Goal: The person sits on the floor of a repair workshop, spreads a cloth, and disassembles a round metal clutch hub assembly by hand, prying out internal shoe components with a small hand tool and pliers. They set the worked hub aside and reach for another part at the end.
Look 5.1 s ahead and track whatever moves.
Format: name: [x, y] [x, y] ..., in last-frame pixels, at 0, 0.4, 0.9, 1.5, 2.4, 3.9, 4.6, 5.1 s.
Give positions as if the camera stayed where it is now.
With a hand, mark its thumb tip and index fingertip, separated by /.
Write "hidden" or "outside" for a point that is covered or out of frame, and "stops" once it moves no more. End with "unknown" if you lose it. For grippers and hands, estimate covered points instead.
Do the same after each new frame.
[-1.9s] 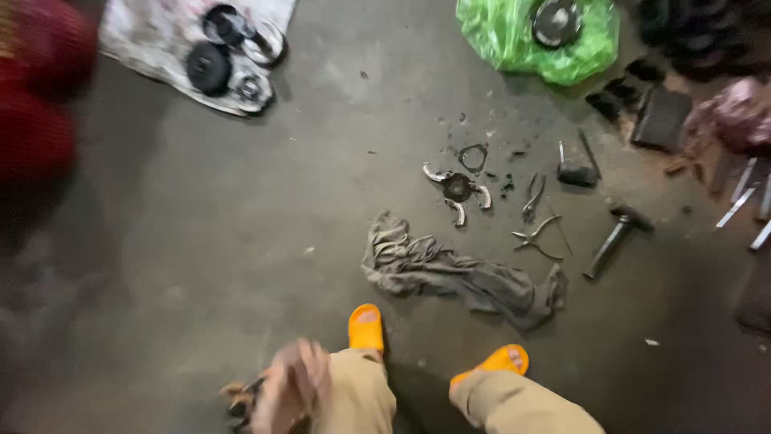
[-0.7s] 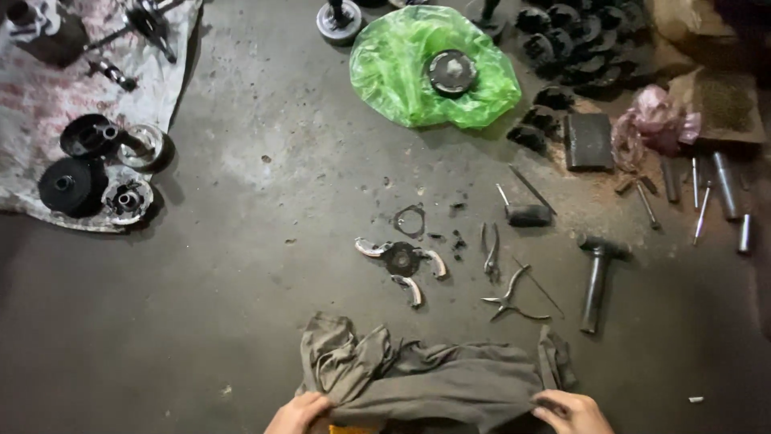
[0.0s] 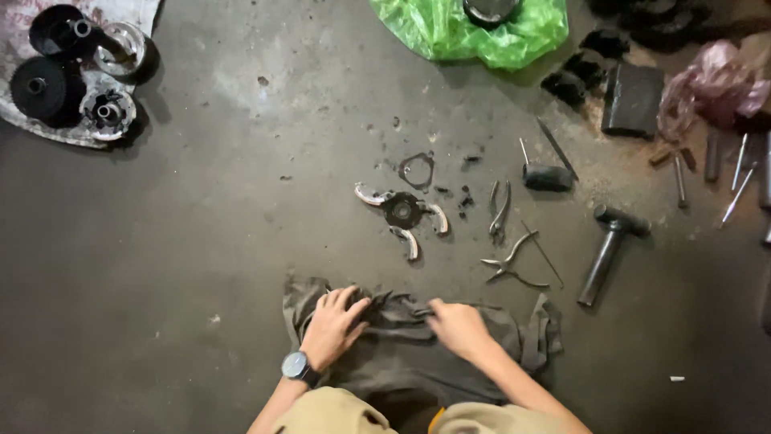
left hand: [361, 324]/[359, 300] [393, 290]/[387, 280] [382, 229]/[406, 236] [345, 220]/[393, 221] [372, 235]/[384, 239] [370, 237]/[378, 230] [376, 240]/[385, 231] [379, 244]/[387, 232]
right hand: [431, 325]/[438, 311] [431, 296]/[433, 288] [403, 251]/[403, 240] [424, 235]/[434, 216] [410, 207]/[411, 201] [414, 234]/[413, 224] [412, 239]/[412, 228] [399, 237]/[396, 224]

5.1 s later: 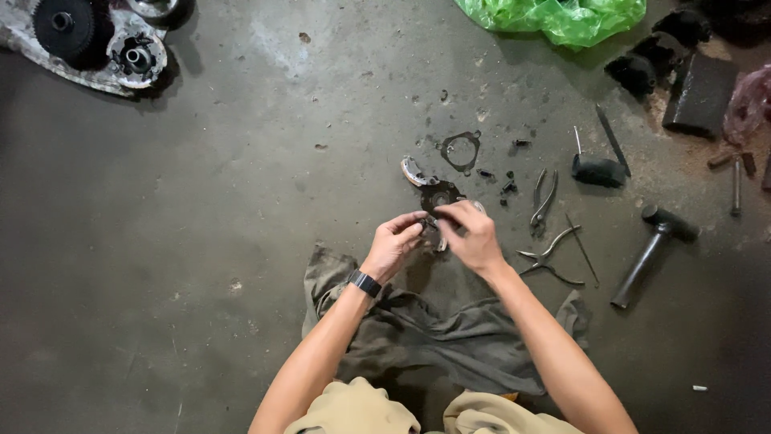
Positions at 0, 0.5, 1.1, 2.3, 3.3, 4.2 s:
round metal clutch hub assembly: [441, 201] [441, 196] [431, 201] [426, 213] [441, 202] [444, 212]
left hand: [417, 225]/[425, 214] [411, 223]/[413, 214] [395, 199]/[388, 178] [390, 241]/[431, 192] [424, 238]/[433, 181] [426, 236]/[408, 190]
right hand: [443, 221]/[442, 207] [427, 214]/[428, 204] [416, 220]/[413, 205] [481, 216]/[486, 202] [466, 226]/[468, 221] [428, 235]/[453, 178]

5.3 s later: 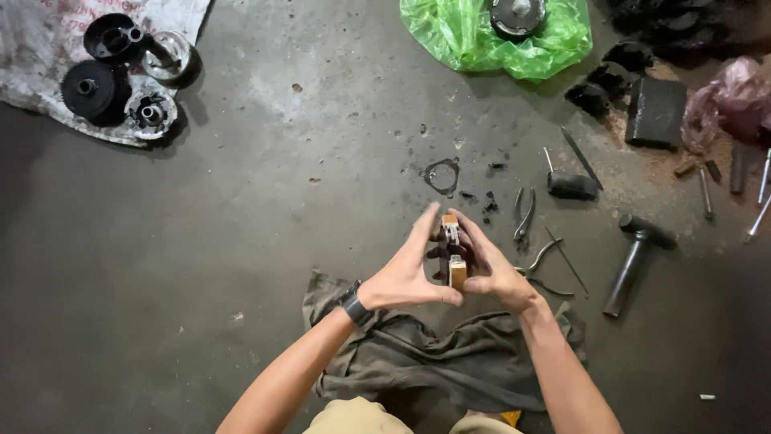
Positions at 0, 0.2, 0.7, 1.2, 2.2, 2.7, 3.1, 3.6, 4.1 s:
round metal clutch hub assembly: [452, 251] [447, 253] [447, 265] [450, 251] [423, 222] [420, 218] [422, 218] [421, 219] [417, 235]
small black spring: [490, 206] [490, 206] [490, 206] [490, 206] [486, 207] [446, 241] [430, 235] hidden hidden
left hand: [456, 301]/[437, 203] [453, 300]/[447, 210] [461, 303]/[453, 219] [458, 292]/[448, 207] [407, 243]/[402, 222] [426, 250]/[426, 238] [424, 247]/[421, 241] [424, 240]/[419, 236] [425, 262]/[396, 222]
right hand: [463, 286]/[450, 214] [453, 296]/[449, 213] [476, 253]/[464, 210] [456, 276]/[451, 212] [496, 213]/[480, 203] [453, 246]/[453, 234] [441, 239]/[442, 230] [440, 221]/[446, 208] [439, 234]/[448, 224]

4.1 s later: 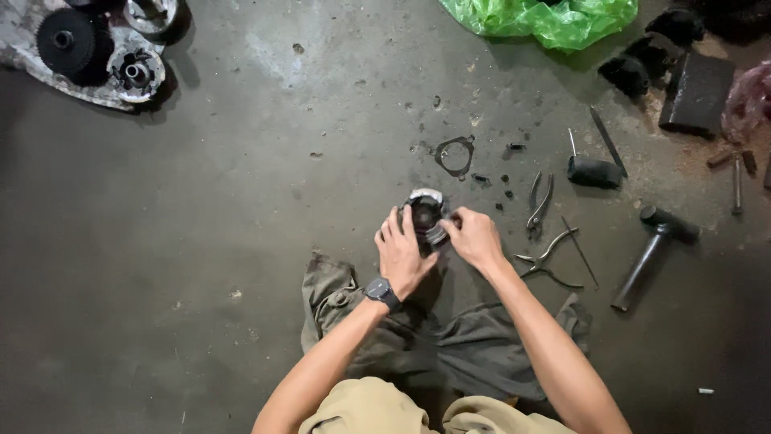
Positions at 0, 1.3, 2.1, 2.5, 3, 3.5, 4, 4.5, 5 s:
round metal clutch hub assembly: [425, 218] [431, 204] [422, 226] [441, 196] [436, 202] [437, 201] [437, 195] [438, 202] [452, 234]
thin metal hook rod: [579, 251] [579, 251] [579, 251] [579, 251] [579, 251] [579, 251] [575, 243] [571, 235] [481, 228]
small black spring: [481, 178] [467, 206] hidden hidden hidden hidden hidden hidden hidden
small black spring: [516, 146] [516, 146] [516, 146] [506, 145] [446, 235] [449, 222] hidden hidden hidden
left hand: [432, 247]/[404, 204] [430, 226]/[428, 218] [432, 246]/[415, 199] [434, 222]/[435, 188] [439, 240]/[440, 231] [438, 233]/[436, 226] [437, 218]/[433, 214] [431, 238]/[430, 174] [435, 241]/[419, 200]
right hand: [449, 217]/[458, 207] [467, 211]/[467, 202] [487, 198]/[491, 185] [502, 157]/[507, 148] [451, 239]/[450, 230] [462, 223]/[459, 217] [452, 203]/[467, 188] [570, 242]/[584, 234] [492, 231]/[493, 227]

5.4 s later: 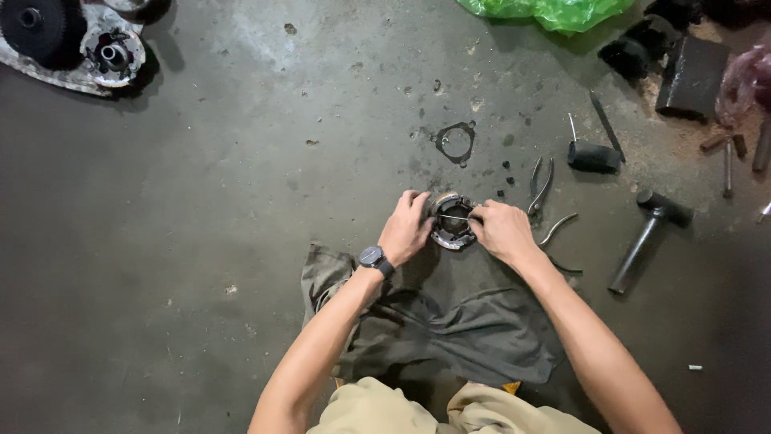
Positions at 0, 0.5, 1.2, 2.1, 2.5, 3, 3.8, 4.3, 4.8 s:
thin metal hook rod: [463, 218] [453, 229] hidden [484, 214] [460, 209] [463, 218] [450, 221] hidden hidden
left hand: [431, 222]/[426, 193] [443, 224]/[437, 200] [436, 205]/[434, 196] [460, 232]/[438, 191] [447, 233]/[426, 204] [443, 218]/[438, 188] [441, 217]/[434, 191] [435, 210]/[432, 193] [440, 214]/[434, 195]
right hand: [472, 224]/[475, 218] [459, 238]/[461, 234] [442, 209]/[445, 205] [495, 222]/[500, 217] [467, 214]/[470, 208] [470, 222]/[471, 215] [456, 228]/[458, 228] [455, 217]/[459, 215] [462, 203]/[463, 201]

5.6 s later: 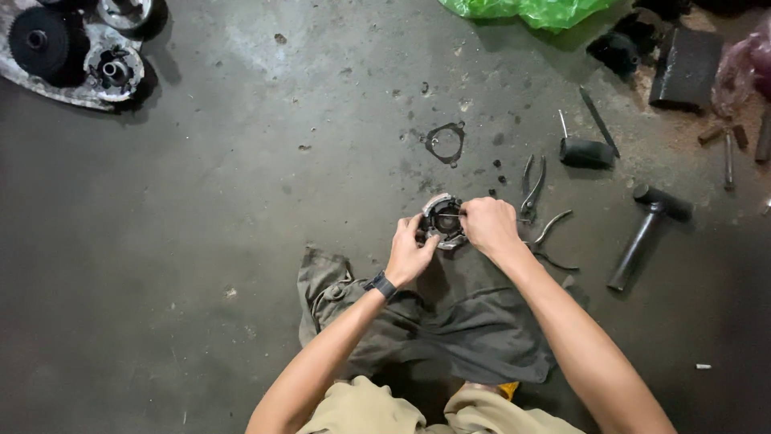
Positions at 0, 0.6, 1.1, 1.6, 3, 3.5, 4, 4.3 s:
round metal clutch hub assembly: [445, 222] [453, 225] [447, 219] [447, 228] [429, 207] stops
thin metal hook rod: [455, 216] [447, 228] hidden hidden [582, 265] stops
dark metal pliers: [531, 189] [531, 189] [531, 189] [531, 189] [506, 239] [497, 218] [461, 201] [463, 200]
left hand: [435, 236]/[420, 213] [437, 223]/[432, 198] [431, 216]/[427, 200] [437, 213]/[430, 200] [425, 244]/[430, 182] [439, 234]/[425, 174] [442, 226]/[422, 171] [441, 224]/[421, 172]
right hand: [463, 218]/[465, 215] [452, 233]/[453, 232] [450, 216]/[455, 215] [454, 209]/[455, 205] [503, 231]/[501, 227] [493, 208]/[488, 207] [458, 189]/[454, 188] [466, 190]/[457, 187]

